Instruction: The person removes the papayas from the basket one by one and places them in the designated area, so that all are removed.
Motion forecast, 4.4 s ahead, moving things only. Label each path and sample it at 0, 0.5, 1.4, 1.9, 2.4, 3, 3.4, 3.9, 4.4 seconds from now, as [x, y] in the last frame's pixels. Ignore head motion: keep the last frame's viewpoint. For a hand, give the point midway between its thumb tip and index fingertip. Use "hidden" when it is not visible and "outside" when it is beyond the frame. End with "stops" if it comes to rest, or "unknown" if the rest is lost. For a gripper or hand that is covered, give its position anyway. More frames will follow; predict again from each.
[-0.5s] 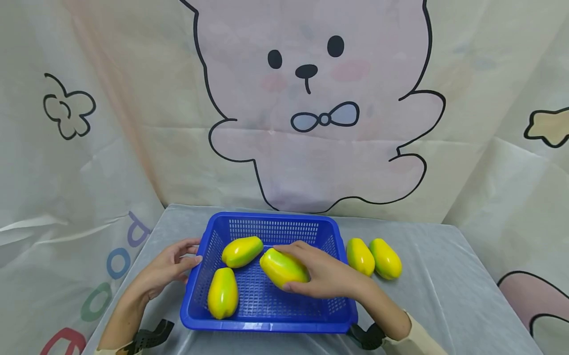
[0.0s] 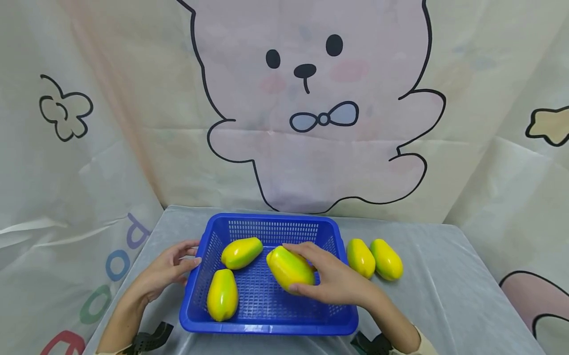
yellow-green papaya: [291, 269] [303, 266] [318, 262] [331, 253] [343, 248] [360, 248] [368, 251] [378, 253] [393, 254]
right hand: [289, 268] [304, 262] [321, 257] [336, 249] [349, 244] [367, 243] [376, 246] [386, 248] [402, 247]

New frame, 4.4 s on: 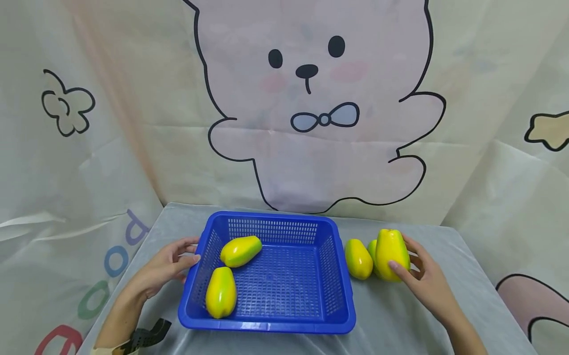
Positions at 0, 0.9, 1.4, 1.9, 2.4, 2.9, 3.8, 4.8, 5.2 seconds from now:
yellow-green papaya: [391, 254] [408, 251] [415, 252] [416, 257] [409, 261] stops
right hand: [400, 248] [416, 245] [423, 249] [424, 254] [423, 257] [429, 248] [333, 241] [242, 246] [232, 251]

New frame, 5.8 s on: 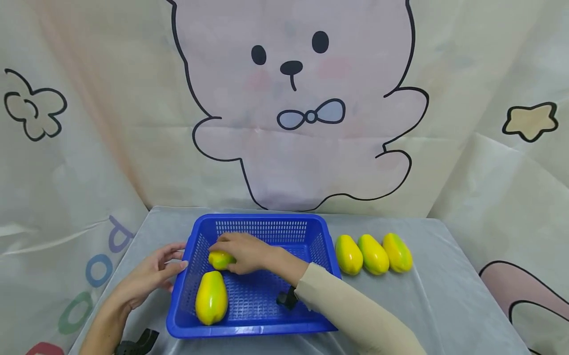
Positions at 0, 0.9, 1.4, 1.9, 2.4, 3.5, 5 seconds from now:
yellow-green papaya: [222, 259] [226, 257] [230, 257] [229, 258] [234, 258] [243, 258] [283, 243]
right hand: [219, 261] [225, 258] [229, 257] [228, 259] [232, 259] [239, 262] [283, 242]

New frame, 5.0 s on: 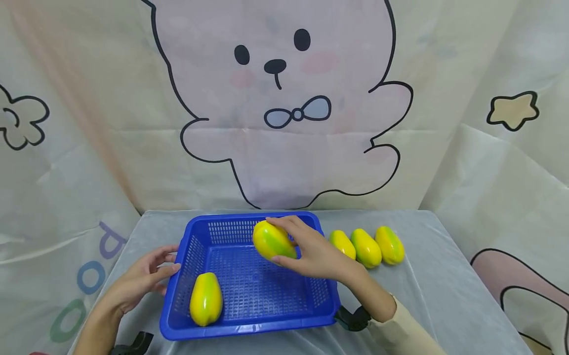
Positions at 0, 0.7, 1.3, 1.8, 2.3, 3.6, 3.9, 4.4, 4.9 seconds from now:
yellow-green papaya: [274, 242] [302, 242] [333, 245] [345, 253] [349, 267] [351, 288] [352, 292] stops
right hand: [273, 240] [307, 237] [345, 237] [355, 245] [357, 258] [359, 278] [358, 282] [359, 282] [365, 282]

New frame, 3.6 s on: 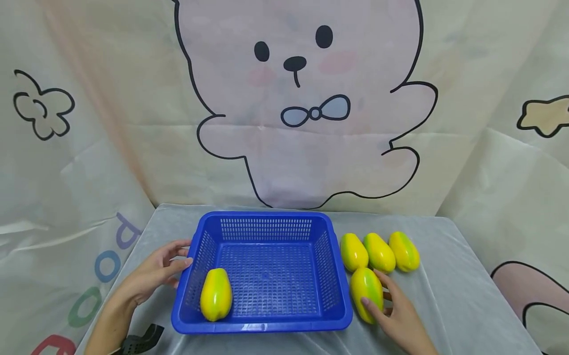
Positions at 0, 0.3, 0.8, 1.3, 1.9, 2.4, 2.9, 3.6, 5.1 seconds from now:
yellow-green papaya: [366, 294] [367, 298] [368, 299] [368, 298] [367, 281] stops
right hand: [371, 284] [370, 288] [370, 288] [377, 288] [376, 275] [366, 261] [353, 258] [328, 258] [262, 252]

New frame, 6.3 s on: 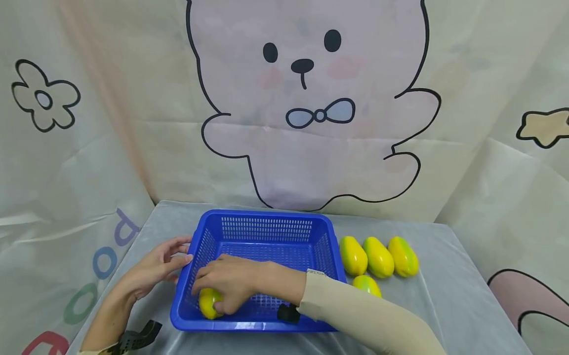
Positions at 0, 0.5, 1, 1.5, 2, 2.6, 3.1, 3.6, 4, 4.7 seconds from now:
yellow-green papaya: [211, 301] [214, 298] [214, 297] [216, 297] [217, 296] [231, 295] [235, 290] [257, 273] [270, 270] [286, 267]
right hand: [205, 304] [213, 302] [213, 300] [216, 301] [215, 301] [228, 299] [231, 294] [253, 277] [267, 272] [287, 266]

